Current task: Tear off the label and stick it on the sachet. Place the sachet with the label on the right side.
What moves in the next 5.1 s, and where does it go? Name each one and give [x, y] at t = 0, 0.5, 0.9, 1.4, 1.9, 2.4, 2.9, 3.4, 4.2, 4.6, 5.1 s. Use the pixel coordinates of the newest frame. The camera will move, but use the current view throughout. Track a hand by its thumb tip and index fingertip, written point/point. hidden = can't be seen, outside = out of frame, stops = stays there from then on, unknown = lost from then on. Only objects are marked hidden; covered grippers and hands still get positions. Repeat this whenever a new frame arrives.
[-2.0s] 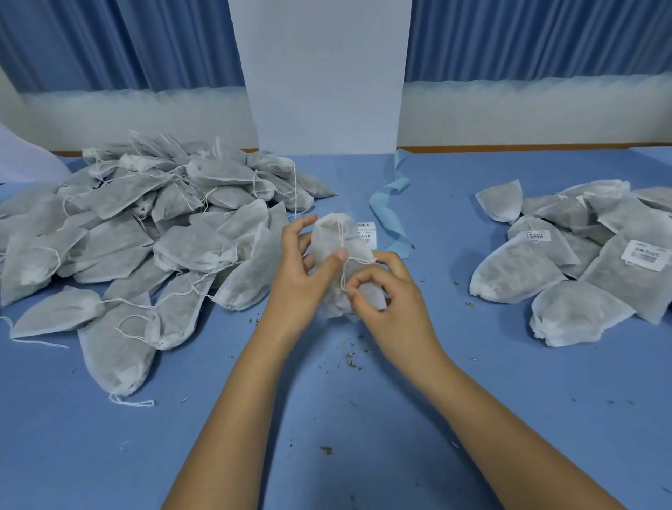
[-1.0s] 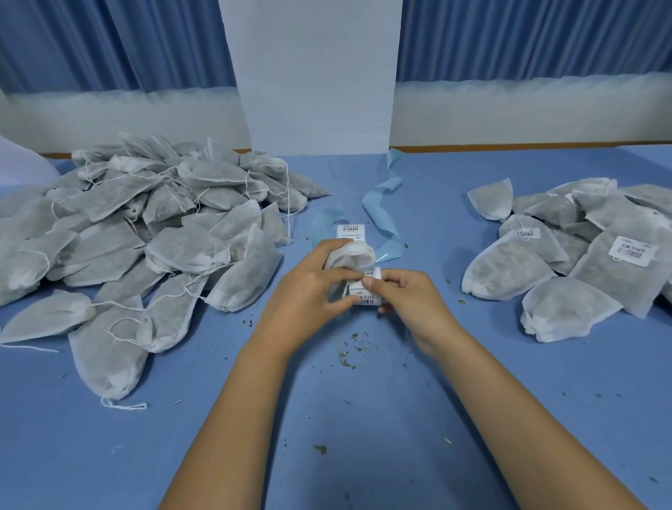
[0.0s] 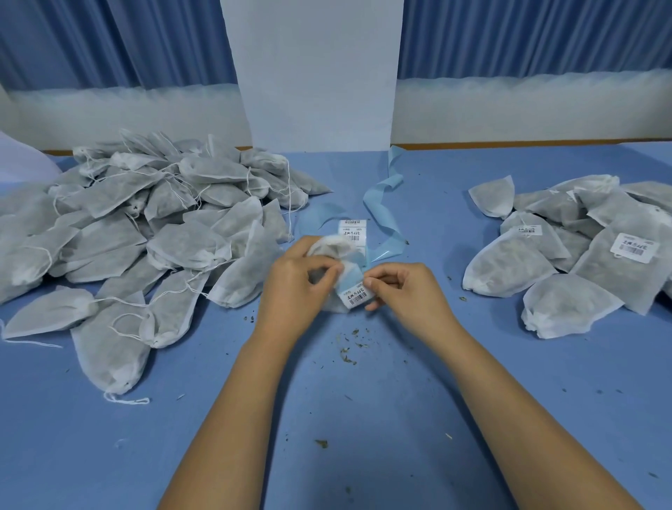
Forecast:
white drawstring sachet: [334, 268] [323, 244] [336, 242] [334, 255] [356, 275] [365, 288] [362, 277] [480, 257] [648, 188] stops
white drawstring sachet: [246, 270] [246, 270] [246, 270] [246, 270] [246, 270] [246, 270] [246, 270] [246, 270] [239, 282] [291, 200] [210, 218]
white barcode label: [355, 294] [369, 296] [385, 271] [404, 242] [363, 269] [367, 267] [363, 265] [497, 247] hidden hidden hidden
left hand: [334, 267]/[342, 267] [326, 246]/[327, 234] [339, 246]/[338, 239] [333, 244]/[334, 221] [365, 282]/[374, 240] [369, 272]/[371, 238] [357, 259]/[364, 232] [485, 242]/[499, 206] [284, 239]/[269, 222] [311, 211]/[284, 203] [224, 220]/[217, 226]
right hand: [366, 281]/[361, 284] [383, 256]/[399, 265] [371, 244]/[348, 273] [413, 244]/[407, 256] [365, 263]/[367, 273] [361, 266]/[392, 276] [367, 260]/[370, 261] [496, 282]/[492, 278] [405, 275]/[398, 272] [361, 267]/[365, 249] [370, 276]/[366, 286]

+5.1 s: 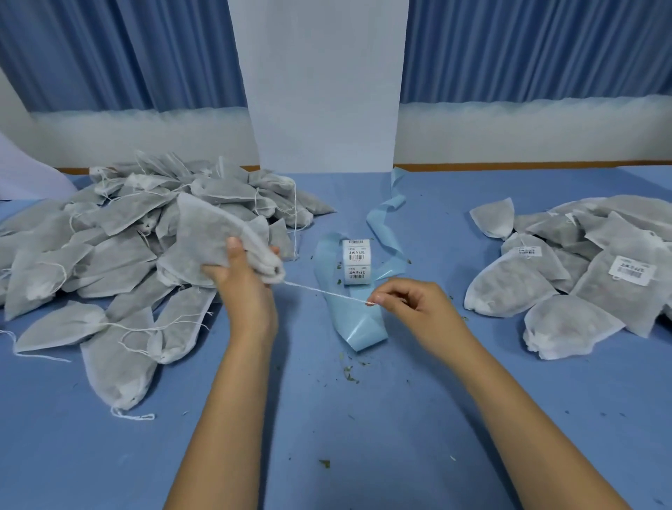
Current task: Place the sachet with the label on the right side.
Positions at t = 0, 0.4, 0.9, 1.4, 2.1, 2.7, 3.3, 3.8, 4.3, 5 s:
white drawstring sachet: [223, 240] [256, 263] [249, 260] [288, 307] [334, 334] [293, 300] [285, 300] [289, 306] [287, 307] [319, 317]
left hand: [233, 239]/[226, 245] [332, 278]/[342, 275] [289, 285]/[297, 283] [356, 281]/[368, 280] [373, 290]/[380, 299] [384, 304]/[386, 302] [367, 281]/[372, 287] [372, 282]/[381, 289] [374, 288]/[381, 300] [312, 256]/[305, 278]
right hand: [373, 295]/[368, 306] [383, 283]/[373, 289] [345, 329]/[335, 329] [356, 299]/[359, 292] [395, 279]/[390, 282] [394, 278]/[389, 283] [369, 294]/[369, 298] [381, 286]/[383, 288] [402, 281]/[399, 285] [347, 309]/[347, 313]

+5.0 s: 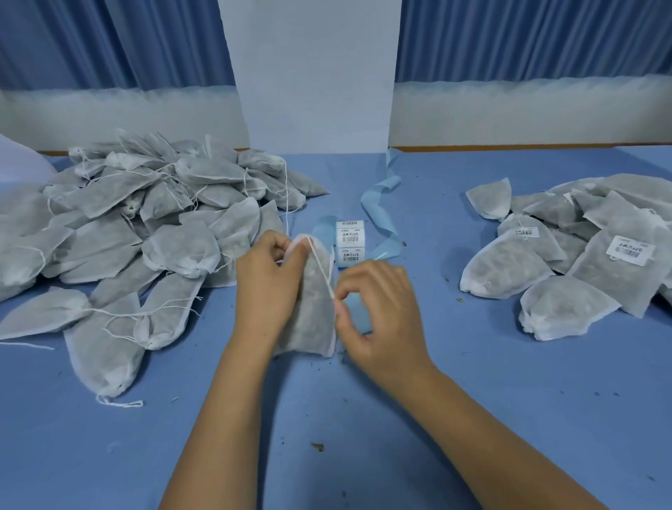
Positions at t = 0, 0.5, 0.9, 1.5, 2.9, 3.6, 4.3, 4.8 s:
white drawstring sachet: [311, 300] [340, 270] [279, 248] [348, 245] [341, 259] [358, 254] [348, 286] [364, 307]
label roll with blue backing strip: [350, 242] [350, 242] [350, 242] [368, 254] [357, 242] [359, 232] [363, 237] [363, 237]
white barcode label: hidden hidden [351, 257] [371, 286] [355, 295] [381, 265] [379, 242] [407, 227]
left hand: [304, 237]/[296, 260] [342, 246]/[331, 232] [266, 235]/[249, 217] [344, 265]/[369, 264] [353, 274]/[351, 278] [369, 262]/[366, 261] [350, 253]/[352, 238] [375, 279]/[380, 254]
right hand: [340, 291]/[340, 295] [348, 290]/[349, 290] [371, 346]/[358, 317] [373, 273]/[371, 278] [370, 291]/[364, 285] [384, 260]/[376, 280] [361, 276]/[381, 258] [378, 267]/[405, 246]

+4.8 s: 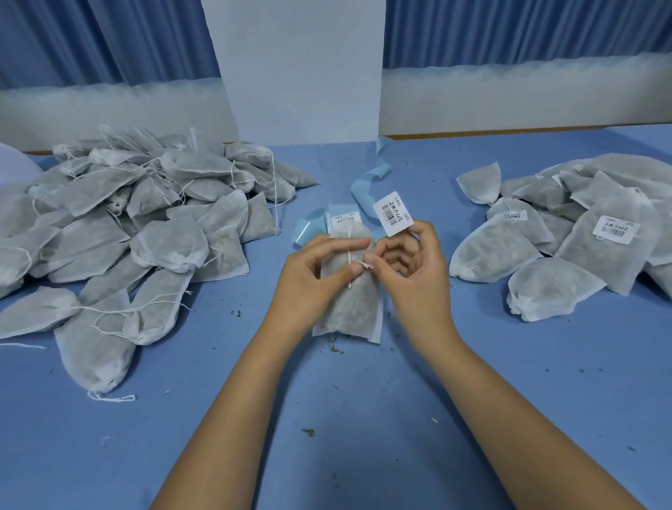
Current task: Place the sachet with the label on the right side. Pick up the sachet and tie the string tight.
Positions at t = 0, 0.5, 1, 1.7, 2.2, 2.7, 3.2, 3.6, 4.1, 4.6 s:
white drawstring sachet: [352, 294] [342, 289] [338, 286] [346, 293] [350, 294] [348, 281] [359, 281] [361, 271] [491, 236] [521, 178]
white barcode label: [393, 213] [354, 246] [360, 240] [343, 282] [347, 281] [350, 270] [354, 266] [361, 262] [518, 215] hidden
left hand: [362, 266]/[366, 242] [339, 267]/[326, 232] [338, 258]/[338, 259] [344, 261]/[345, 258] [344, 258]/[351, 257] [344, 257]/[347, 248] [360, 266]/[357, 250] [362, 271]/[355, 248] [474, 222]/[478, 227] [446, 250]/[463, 243]
right hand: [364, 254]/[390, 232] [340, 273]/[355, 260] [343, 277]/[361, 254] [345, 276]/[351, 287] [347, 274]/[359, 288] [351, 263]/[375, 270] [361, 252]/[366, 249] [371, 261]/[374, 259] [524, 237]/[523, 250] [434, 262]/[425, 255]

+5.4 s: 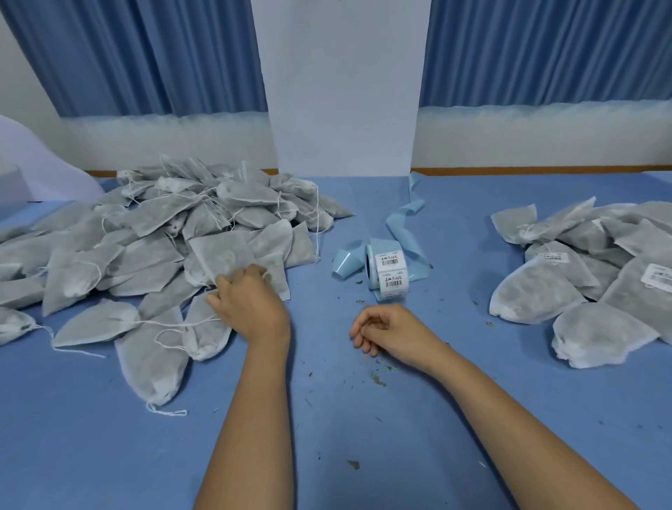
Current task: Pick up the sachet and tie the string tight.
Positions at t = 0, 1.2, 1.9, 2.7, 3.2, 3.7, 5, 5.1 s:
white drawstring sachet: [223, 259] [371, 317] [382, 334] [392, 339] [392, 339] [392, 337] [400, 356] [399, 357]
left hand: [256, 281]/[256, 273] [374, 287]/[380, 283] [375, 284]/[383, 276] [393, 298]/[397, 302] [395, 302]/[399, 305] [388, 283]/[388, 288] [384, 300]/[400, 282] [381, 300]/[403, 275]
right hand: [366, 330]/[354, 339] [387, 291]/[379, 297] [380, 303]/[378, 313] [391, 298]/[389, 281] [403, 286]/[401, 285] [391, 285]/[389, 291] [405, 279]/[404, 285] [411, 276]/[409, 280]

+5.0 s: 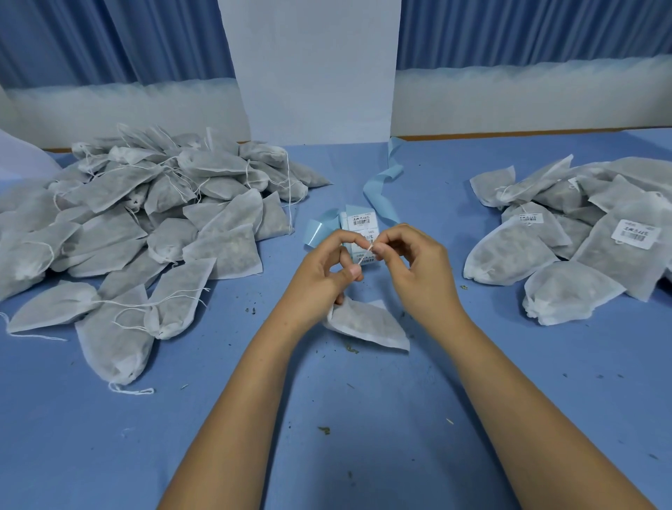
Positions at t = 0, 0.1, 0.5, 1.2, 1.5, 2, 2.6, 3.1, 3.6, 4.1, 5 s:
white drawstring sachet: [365, 322] [365, 323] [358, 321] [313, 278] [339, 257] [304, 215] [346, 237] [344, 239] [343, 242] [314, 248] [335, 261]
white barcode label: hidden hidden [366, 258] [365, 257] [364, 257] [363, 257] [362, 250] [360, 257] [360, 257] [382, 248] [385, 243]
left hand: [355, 267]/[369, 247] [352, 268]/[373, 240] [346, 261]/[350, 211] [283, 234]/[277, 199] [321, 229]/[305, 208] [309, 242]/[326, 237] [362, 257]/[360, 249] [356, 255]/[353, 250] [350, 252]/[356, 254] [296, 220]/[306, 217] [333, 237]/[337, 220]
right hand: [376, 244]/[374, 251] [381, 241]/[379, 245] [400, 235]/[392, 240] [332, 285]/[334, 289] [364, 259]/[362, 261] [373, 235]/[377, 221] [367, 252]/[363, 251] [364, 253]/[359, 250] [364, 255]/[363, 254] [398, 246]/[400, 246] [396, 245]/[383, 253]

